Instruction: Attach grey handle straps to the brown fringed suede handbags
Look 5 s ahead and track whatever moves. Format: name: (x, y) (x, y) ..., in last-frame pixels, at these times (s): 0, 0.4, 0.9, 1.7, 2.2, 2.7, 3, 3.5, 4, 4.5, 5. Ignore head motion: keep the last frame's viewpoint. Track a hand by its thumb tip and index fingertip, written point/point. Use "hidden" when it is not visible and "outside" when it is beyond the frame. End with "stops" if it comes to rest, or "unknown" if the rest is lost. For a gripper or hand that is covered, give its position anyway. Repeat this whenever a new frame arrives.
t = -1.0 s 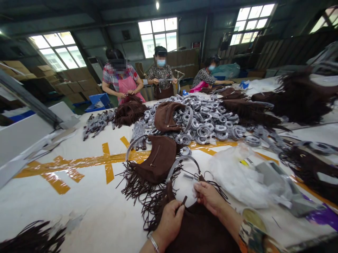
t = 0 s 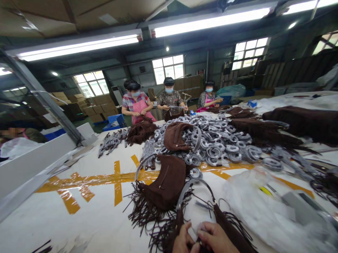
brown fringed suede handbag with grey handle: (222, 232) outside outside outside (217, 251) (223, 239) outside outside outside outside outside
small translucent white wrapping sheet: (193, 233) (194, 231) (199, 229) (197, 228) (197, 228) (196, 228) (201, 231) (203, 233) stops
left hand: (197, 245)/(190, 220) (199, 240)/(197, 240) (195, 231)/(196, 238) (197, 241)/(198, 244) unknown
right hand: (196, 231)/(201, 239) (199, 228)/(199, 235) (198, 226)/(202, 234) (203, 226)/(204, 231) unknown

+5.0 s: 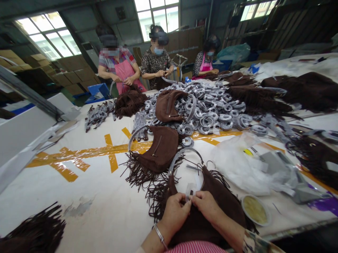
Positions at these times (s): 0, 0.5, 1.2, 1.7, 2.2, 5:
brown fringed suede handbag with grey handle: (195, 223) (195, 223) (197, 222) (198, 221) (197, 223) (211, 195)
right hand: (190, 196)/(196, 205) (192, 198)/(195, 207) (194, 202)/(195, 206) (190, 200)/(194, 205) (190, 199)/(191, 202) outside/(337, 189)

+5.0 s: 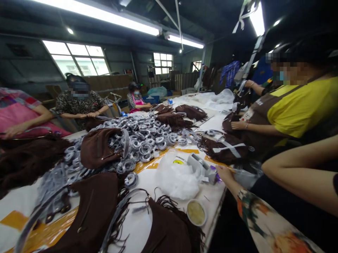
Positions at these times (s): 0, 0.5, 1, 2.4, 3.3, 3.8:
brown fringed suede handbag with grey handle: (164, 235) (164, 235) outside outside outside outside

